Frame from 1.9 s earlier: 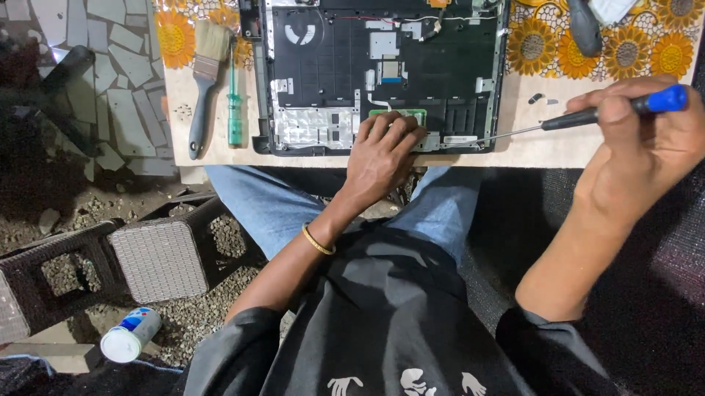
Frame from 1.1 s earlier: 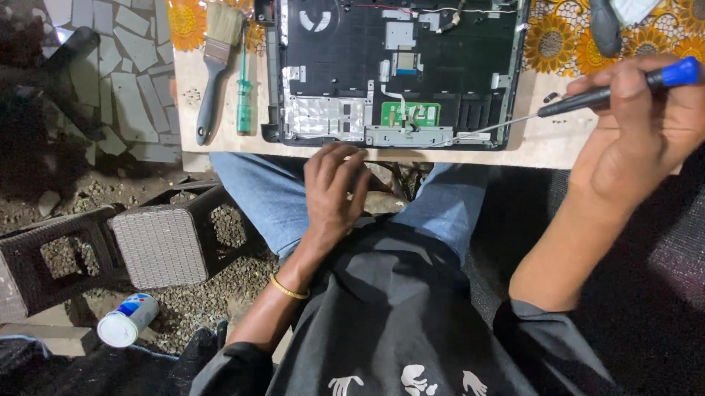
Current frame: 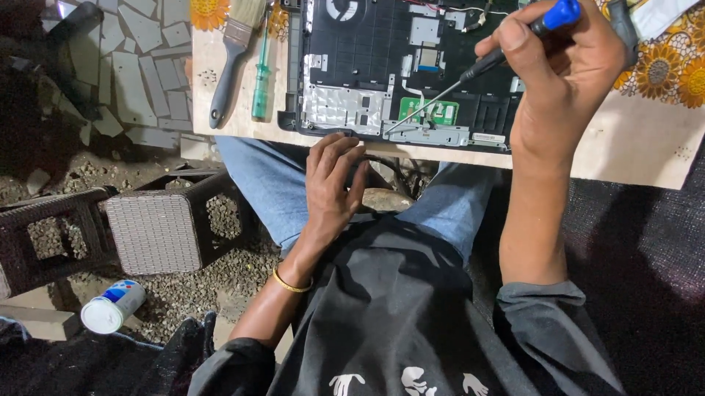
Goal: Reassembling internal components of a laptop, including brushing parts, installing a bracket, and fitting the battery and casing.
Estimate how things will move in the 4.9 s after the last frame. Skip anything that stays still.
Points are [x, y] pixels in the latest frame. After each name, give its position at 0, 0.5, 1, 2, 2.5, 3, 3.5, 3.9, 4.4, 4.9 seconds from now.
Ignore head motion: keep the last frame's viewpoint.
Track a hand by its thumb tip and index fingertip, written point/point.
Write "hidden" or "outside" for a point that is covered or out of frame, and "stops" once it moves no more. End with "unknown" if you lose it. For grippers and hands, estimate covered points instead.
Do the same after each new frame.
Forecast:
long thin screwdriver with black handle and blue cap: [488, 62] [489, 63] [488, 65] [477, 106] [445, 111] [430, 127] [443, 109] [432, 117] [448, 125] [434, 131]
left hand: [366, 160]/[363, 148] [366, 160]/[363, 148] [372, 139]/[371, 128] [416, 142]/[398, 115] [427, 131]/[433, 95] [425, 146]/[442, 109] [435, 127]/[444, 100] [426, 131]/[426, 95] [421, 143]/[434, 113] [416, 142]/[444, 108]
right hand: [509, 27]/[513, 28] [511, 29]/[514, 30] [505, 30]/[510, 34] [439, 93]/[475, 93] [427, 116]/[438, 89] [407, 139]/[409, 95] [408, 114]/[433, 88] [405, 124]/[418, 103] [421, 142]/[418, 112] [404, 139]/[405, 117]

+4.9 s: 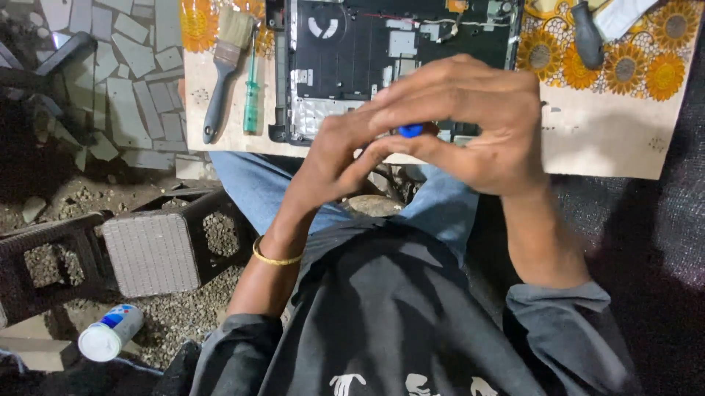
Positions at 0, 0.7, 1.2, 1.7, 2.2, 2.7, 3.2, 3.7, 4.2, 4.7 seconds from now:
long thin screwdriver with black handle and blue cap: [410, 130] [420, 131] [385, 127] [266, 133] [337, 146] [279, 177] stops
left hand: [395, 141]/[419, 109] [414, 157]/[416, 109] [393, 142]/[400, 129] [274, 136]/[285, 142] [345, 154]/[347, 153] [283, 166]/[282, 179] [267, 163]/[267, 179] [268, 165]/[268, 182] [263, 164]/[264, 180] [262, 165]/[261, 181]
right hand: [381, 138]/[380, 117] [384, 128]/[390, 113] [422, 135]/[429, 93] [434, 144]/[445, 123] [436, 146]/[445, 128] [568, 119]/[579, 115] [553, 130]/[564, 122] [550, 128]/[555, 122] stops

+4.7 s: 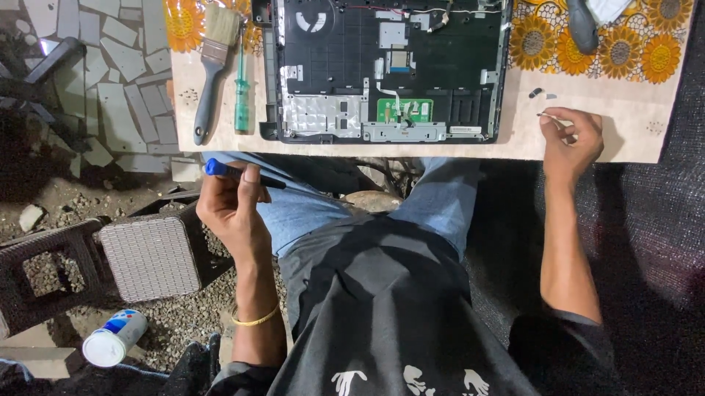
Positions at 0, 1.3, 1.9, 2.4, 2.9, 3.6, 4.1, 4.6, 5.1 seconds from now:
long thin screwdriver with black handle and blue cap: [264, 180] [265, 182] [258, 183] [256, 180] [246, 188] [253, 181] [255, 181] [270, 154] [279, 148]
large screwdriver with dark gray handle: [580, 23] [580, 23] [580, 23] [580, 23] [569, 0] [581, 78] [618, 135] [617, 154] [608, 151]
left hand: [250, 166]/[251, 183] [249, 168]/[251, 186] [243, 169]/[245, 181] [240, 167]/[244, 178] [228, 173]/[232, 182] [237, 167]/[240, 176] [240, 165]/[242, 178] [250, 158]/[251, 156] [267, 159]/[261, 144]
right hand: [546, 118]/[549, 110] [544, 112]/[546, 108] [544, 104]/[560, 104] [548, 107]/[556, 100] [566, 18]/[589, 0] [608, 94]/[571, 90] [633, 164]/[615, 163] [638, 174]/[597, 181] [626, 167]/[589, 172]

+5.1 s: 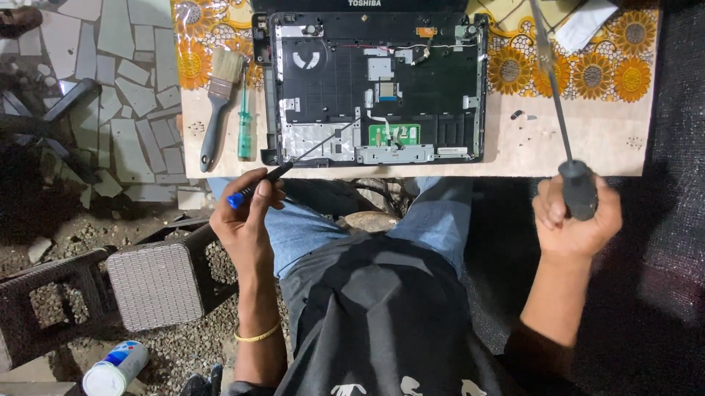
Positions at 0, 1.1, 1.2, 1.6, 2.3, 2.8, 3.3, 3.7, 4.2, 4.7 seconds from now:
long thin screwdriver with black handle and blue cap: [278, 173] [279, 168] [279, 169] [280, 169] [277, 170] [275, 171] [276, 168] [277, 170] [324, 196] [330, 193]
large screwdriver with dark gray handle: [572, 165] [592, 127] [590, 126] [586, 126] [570, 96] stops
left hand: [266, 183]/[261, 170] [263, 180]/[258, 167] [263, 180]/[258, 168] [263, 180]/[259, 167] [261, 183]/[255, 171] [259, 183]/[254, 171] [258, 180]/[254, 169] [260, 183]/[257, 171] [300, 220]/[300, 206] [298, 217]/[299, 203]
right hand: [599, 180]/[567, 186] [604, 167]/[611, 156] [601, 165]/[610, 154] [595, 162]/[607, 152] [569, 122]/[593, 107] [537, 128]/[547, 116] [536, 139]/[541, 131] [535, 129]/[539, 124] [484, 117]/[471, 118] [474, 125]/[463, 129]

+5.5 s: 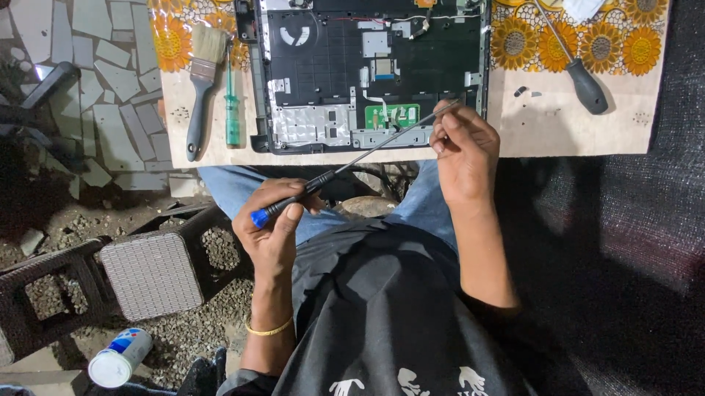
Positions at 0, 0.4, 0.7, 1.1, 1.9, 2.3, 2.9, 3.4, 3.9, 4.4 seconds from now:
long thin screwdriver with black handle and blue cap: [325, 178] [343, 169] [366, 155] [373, 147] [510, 128] [523, 119] [523, 132] [513, 129] [524, 135] [521, 129]
left hand: [297, 206]/[299, 191] [326, 179]/[326, 166] [358, 160]/[361, 151] [366, 152]/[372, 142] [500, 146]/[500, 122] [495, 140]/[506, 115] [494, 152]/[507, 131] [497, 149]/[515, 113] [501, 151]/[517, 122] [506, 147]/[517, 120]
right hand: [449, 117]/[446, 105] [475, 127]/[478, 119] [477, 128]/[479, 121] [478, 127]/[480, 122] [482, 128]/[516, 105] [495, 125]/[515, 96] [496, 143]/[488, 123] [501, 130]/[517, 119] [505, 133]/[512, 110] [512, 135]/[515, 103]

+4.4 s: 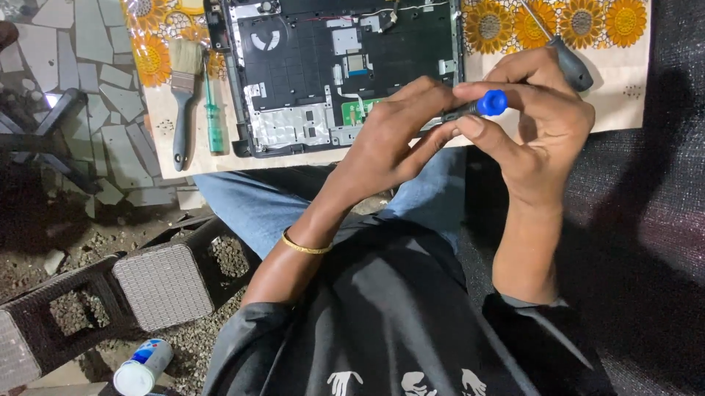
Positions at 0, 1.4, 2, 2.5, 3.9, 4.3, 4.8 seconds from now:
long thin screwdriver with black handle and blue cap: [474, 108] [338, 92] [331, 100] [247, 148] [178, 203] [147, 177] [232, 196]
left hand: [458, 127]/[469, 100] [350, 102]/[356, 86] [345, 104]/[351, 83] [237, 154]/[234, 132] [147, 191]/[170, 184] [115, 146]/[141, 142] [229, 184]/[237, 188]
right hand: [465, 115]/[468, 83] [524, 100]/[526, 87] [512, 107]/[514, 101] [518, 80]/[522, 70] [488, 154]/[480, 163] [561, 120]/[559, 137] outside

